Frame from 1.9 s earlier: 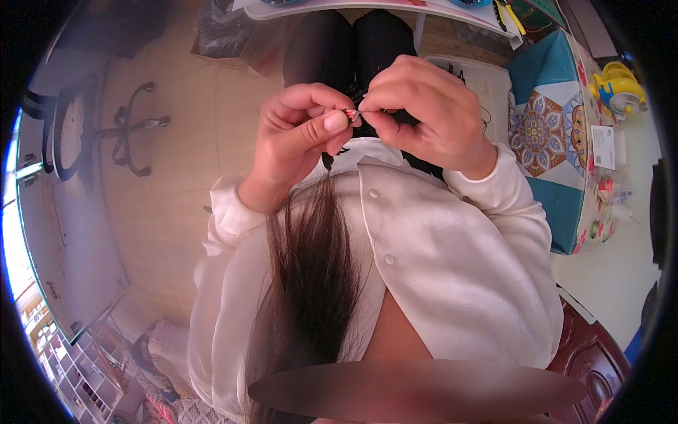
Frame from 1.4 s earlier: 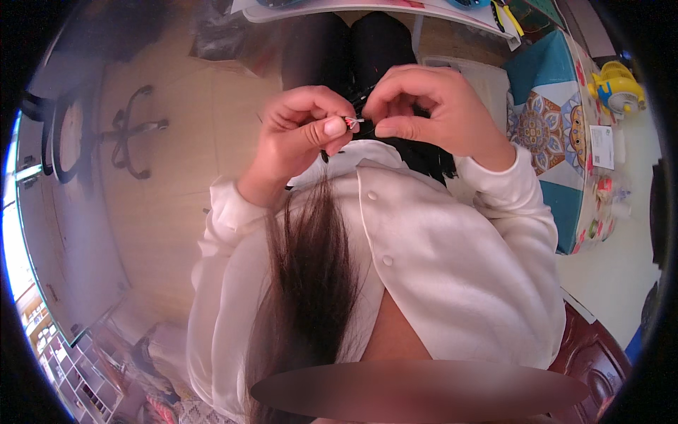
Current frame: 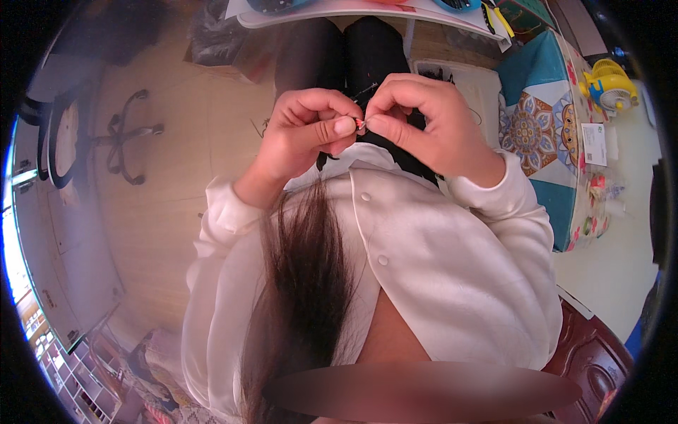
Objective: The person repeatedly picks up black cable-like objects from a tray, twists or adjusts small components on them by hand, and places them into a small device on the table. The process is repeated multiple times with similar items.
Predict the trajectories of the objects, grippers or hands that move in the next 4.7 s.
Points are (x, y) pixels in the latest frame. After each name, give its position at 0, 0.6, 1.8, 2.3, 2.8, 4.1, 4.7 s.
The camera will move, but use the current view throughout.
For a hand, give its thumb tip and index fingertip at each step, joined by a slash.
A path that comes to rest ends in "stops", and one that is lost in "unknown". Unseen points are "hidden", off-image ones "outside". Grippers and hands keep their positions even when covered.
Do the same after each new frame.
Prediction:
black multi-connector cable bundle: (341, 138) (344, 110) outside outside outside outside outside
left hand: (348, 122)/(355, 119) (343, 76)/(361, 81) outside outside outside outside outside
right hand: (374, 132)/(379, 122) (372, 82)/(380, 68) (368, 52)/(368, 47) (358, 67)/(359, 59) stops

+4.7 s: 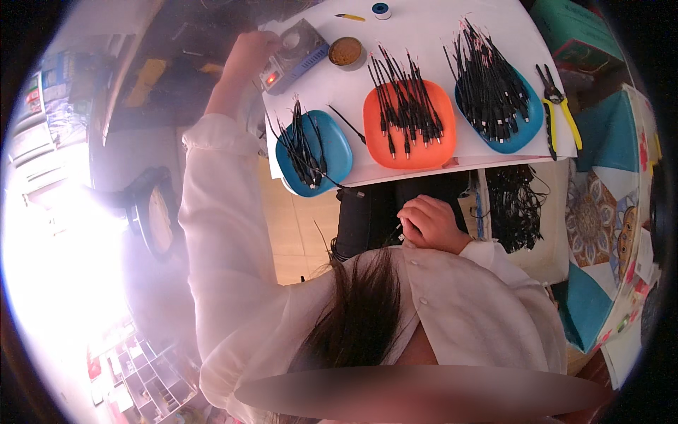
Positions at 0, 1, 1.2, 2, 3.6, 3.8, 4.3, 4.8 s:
black multi-connector cable bundle: (261, 85) (586, 264) (529, 194) hidden hidden hidden hidden hidden
short black connector cable: hidden hidden hidden (310, 136) (316, 189) (346, 191) (367, 194) (347, 231)
short black connector cable: hidden hidden hidden hidden hidden hidden (460, 82) (421, 189)
left hand: (278, 46)/(276, 42) (497, 265)/(525, 189) (378, 231)/(390, 211) (302, 117)/(290, 124) (300, 163)/(306, 155) (327, 171)/(335, 165) (360, 165)/(368, 161) (331, 204)/(344, 199)
right hand: (406, 221)/(407, 217) (574, 277)/(565, 269) (529, 194)/(529, 197) (440, 224)/(451, 223) (360, 167)/(366, 159) (358, 188)/(364, 181) (446, 86)/(455, 85) (419, 170)/(424, 165)

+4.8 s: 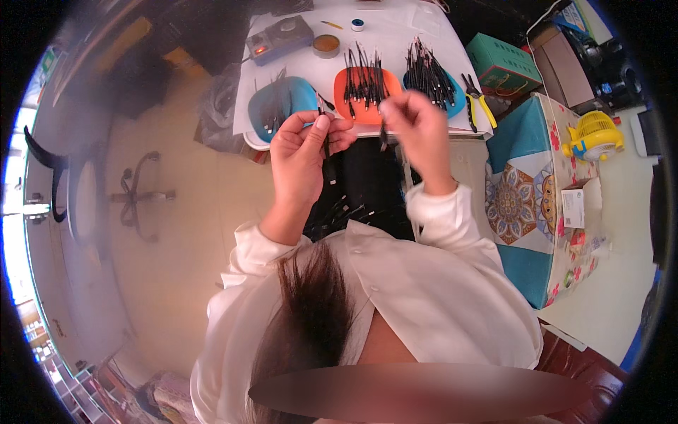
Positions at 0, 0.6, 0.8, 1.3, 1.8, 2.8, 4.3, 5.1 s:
short black connector cable: (326, 146) (328, 198) (328, 223) (338, 239) (341, 251) (343, 254) (347, 258) (351, 262)
short black connector cable: (383, 125) (339, 185) hidden hidden hidden hidden hidden hidden
left hand: (320, 117)/(330, 116) (322, 201)/(332, 197) (322, 227)/(330, 222) (336, 243)/(342, 240) (335, 250)/(343, 255) (335, 256)/(339, 260) (340, 261)/(341, 262) (345, 265)/(346, 266)
right hand: (385, 107)/(387, 108) (347, 214)/(348, 190) (347, 240)/(339, 206) (354, 230)/(354, 220) (358, 243)/(353, 239) (355, 245)/(352, 236) (358, 254)/(355, 240) (361, 256)/(359, 244)

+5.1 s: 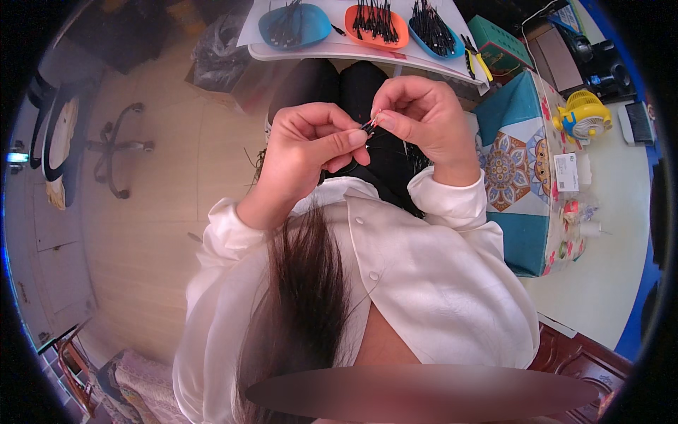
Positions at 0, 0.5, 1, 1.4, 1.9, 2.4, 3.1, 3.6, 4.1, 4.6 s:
short black connector cable: (367, 129) (366, 137) (339, 121) (224, 139) (258, 171) (270, 129) (315, 102) (314, 104) (316, 111) (331, 126)
left hand: (359, 132)/(359, 135) (359, 145)/(366, 134) (335, 126)/(346, 122) (213, 111)/(224, 106) (240, 142)/(254, 140) (264, 115)/(278, 108) (312, 102)/(321, 93) (312, 107)/(321, 100) (312, 114)/(323, 106) (327, 128)/(339, 127)
right hand: (380, 119)/(376, 111) (373, 118)/(363, 123) (347, 105)/(338, 110) (304, 126)/(305, 123) (314, 153)/(317, 145) (330, 133)/(325, 130) (327, 100)/(327, 92) (342, 95)/(335, 91) (340, 100)/(322, 107) (338, 108)/(332, 110)

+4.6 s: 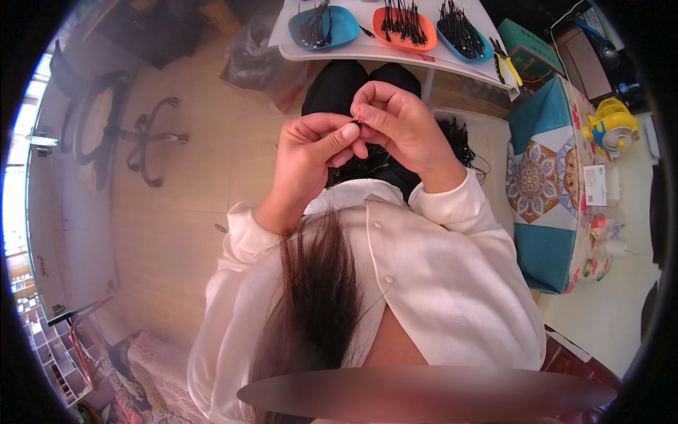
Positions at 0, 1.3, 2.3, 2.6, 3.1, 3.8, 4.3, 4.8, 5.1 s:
short black connector cable: (355, 124) (356, 126) (357, 142) (361, 142) (363, 144) (359, 151) (347, 171) (349, 171) (372, 169)
left hand: (351, 127)/(362, 125) (358, 124)/(364, 130) (357, 145)/(362, 150) (362, 146)/(361, 145) (363, 147)/(367, 145) (359, 151)/(366, 155) (353, 156)/(362, 152) (354, 155)/(363, 153) (366, 167)/(375, 163)
right hand: (361, 106)/(356, 109) (372, 93)/(366, 105) (380, 144)/(379, 128) (384, 141)/(386, 132) (388, 148)/(387, 129) (389, 158)/(384, 133) (391, 139)/(392, 130) (381, 161)/(383, 147) (386, 159)/(378, 162)

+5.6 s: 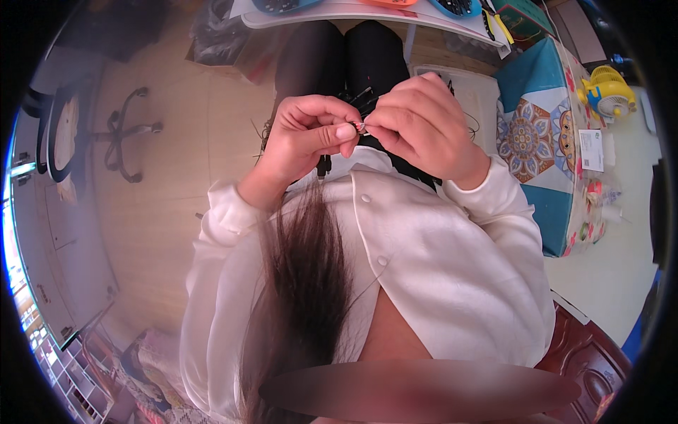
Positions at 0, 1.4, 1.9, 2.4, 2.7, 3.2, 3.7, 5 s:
short black connector cable: (339, 143) (359, 77) outside outside outside outside outside outside
left hand: (348, 130)/(357, 121) (355, 81)/(362, 74) outside outside outside outside outside outside
right hand: (374, 127)/(375, 113) (370, 80)/(376, 63) (358, 50)/(352, 40) (355, 69)/(348, 54) (354, 69)/(348, 54) (355, 70)/(348, 59) (351, 69)/(346, 61) (366, 48)/(359, 45)

